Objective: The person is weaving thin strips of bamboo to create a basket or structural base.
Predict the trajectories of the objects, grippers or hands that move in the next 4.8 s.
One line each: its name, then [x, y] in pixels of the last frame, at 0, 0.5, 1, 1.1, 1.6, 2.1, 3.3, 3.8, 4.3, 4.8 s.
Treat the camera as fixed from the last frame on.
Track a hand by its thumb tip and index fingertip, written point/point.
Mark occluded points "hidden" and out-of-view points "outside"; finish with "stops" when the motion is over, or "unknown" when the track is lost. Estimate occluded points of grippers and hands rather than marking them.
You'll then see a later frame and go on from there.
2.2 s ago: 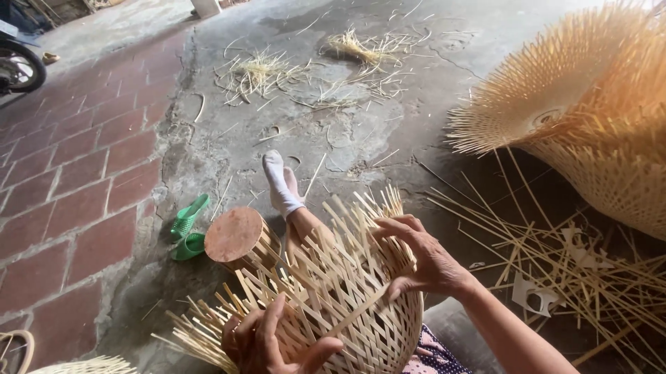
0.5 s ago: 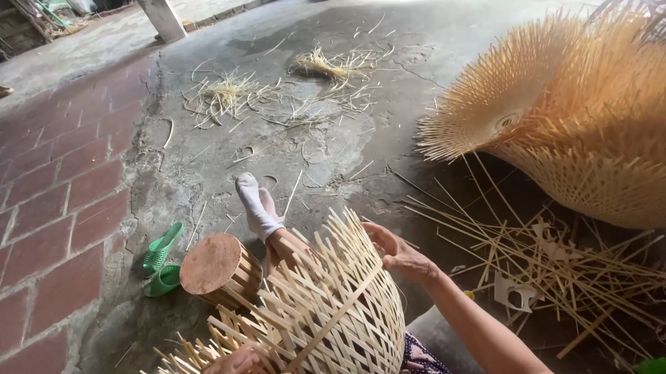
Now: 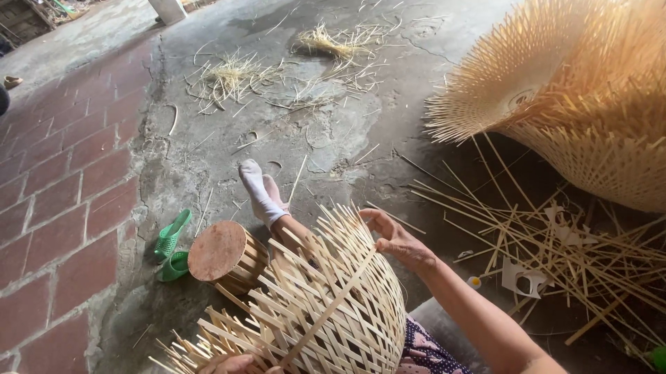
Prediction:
open-weave bamboo basket with rim band: [312, 312] [314, 310] [307, 329] [310, 332] [301, 342] [306, 331] [319, 320] [312, 335] [307, 341] [307, 342]
right hand: [382, 246]/[360, 215] [384, 252]/[361, 216] [364, 277]/[356, 249] [363, 272]/[356, 246] [360, 276]/[360, 262] [367, 278]/[364, 261] [362, 273]/[359, 228] [286, 350]/[280, 331] [288, 341]/[286, 327] [271, 347]/[277, 335]

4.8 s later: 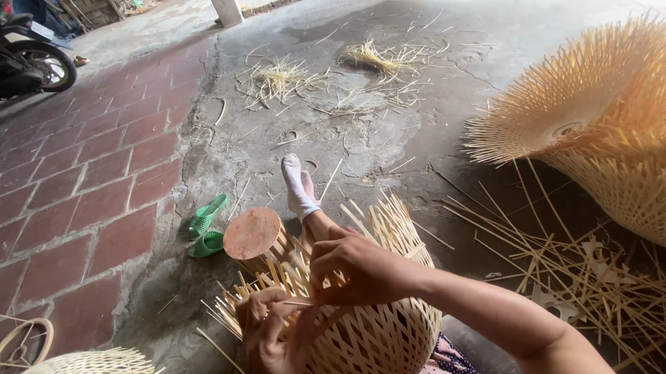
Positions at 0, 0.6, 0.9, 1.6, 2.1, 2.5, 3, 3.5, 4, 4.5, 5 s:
open-weave bamboo basket with rim band: [349, 306] [349, 305] [350, 305] [348, 301] [351, 302] [348, 299] [338, 309] [331, 311] [335, 312] [344, 303] [337, 300]
left hand: [318, 305]/[304, 301] [315, 310]/[302, 304] [329, 296]/[311, 276] [324, 295]/[318, 289] [327, 294]/[321, 288] [323, 294]/[317, 288] [289, 340]/[254, 323] [313, 363]/[252, 319] [297, 347]/[248, 312] [291, 347]/[263, 321] [287, 343]/[266, 330]
right hand: [319, 304]/[323, 295] [325, 304]/[328, 290] [341, 306]/[333, 295] outside/[401, 365] outside [399, 332]/[392, 324] [396, 314]/[371, 243] [408, 300]/[386, 238] [402, 285]/[387, 236] [402, 282]/[381, 244] [377, 305]/[379, 288]

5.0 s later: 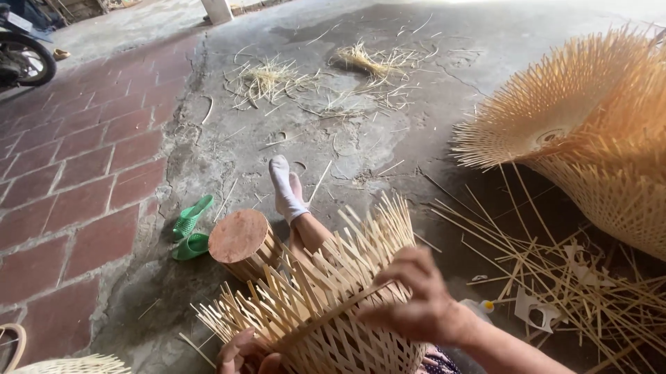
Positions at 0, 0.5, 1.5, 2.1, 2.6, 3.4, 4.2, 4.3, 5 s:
left hand: [276, 352]/[255, 339] [282, 358]/[252, 335] [279, 348]/[255, 330] [282, 347]/[257, 329] [283, 342]/[258, 324] [280, 345]/[255, 331] [277, 352]/[242, 337] [276, 357]/[222, 344] [257, 357]/[245, 329]
right hand: [368, 311]/[370, 293] [343, 333]/[327, 336] [314, 298]/[328, 295] [323, 291]/[323, 284] [326, 293]/[321, 284] outside [397, 271]/[402, 227] [403, 273]/[402, 227] [414, 267]/[415, 214]

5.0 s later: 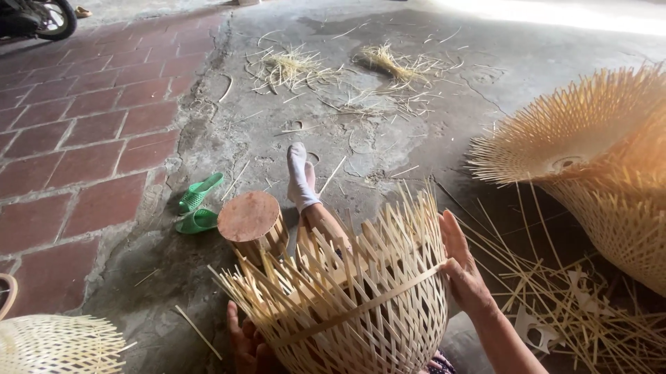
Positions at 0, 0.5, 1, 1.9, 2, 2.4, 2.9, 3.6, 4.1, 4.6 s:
open-weave bamboo basket with rim band: [349, 296] [357, 298] [342, 301] [350, 299] [352, 300] [351, 299] [355, 303] [352, 300] [376, 271] [396, 265]
right hand: [448, 265]/[447, 215] [467, 254]/[448, 211] [444, 252]/[409, 254] [408, 284]/[404, 247] [403, 287]/[399, 249] [406, 285]/[398, 259] [411, 273]/[406, 250] [419, 266]/[413, 237] [479, 235]/[454, 215] [509, 222]/[488, 203]

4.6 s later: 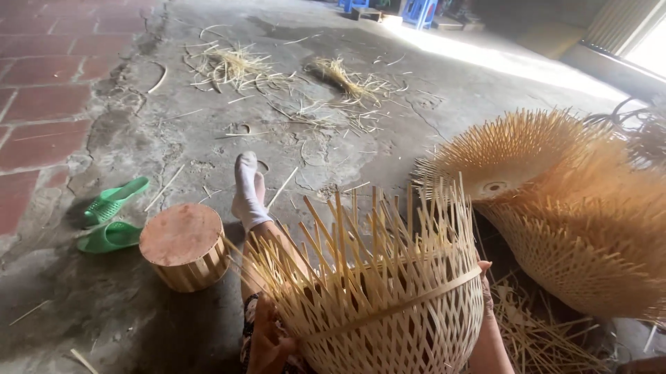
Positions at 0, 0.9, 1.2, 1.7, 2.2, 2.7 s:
open-weave bamboo basket with rim band: [375, 296] [390, 299] [370, 309] [329, 318] [342, 327] [342, 320]
right hand: [494, 261]/[468, 237] [492, 300]/[479, 276] [475, 272]/[465, 252] [447, 258]/[443, 241] [395, 353]/[394, 296] [415, 340]/[421, 282]

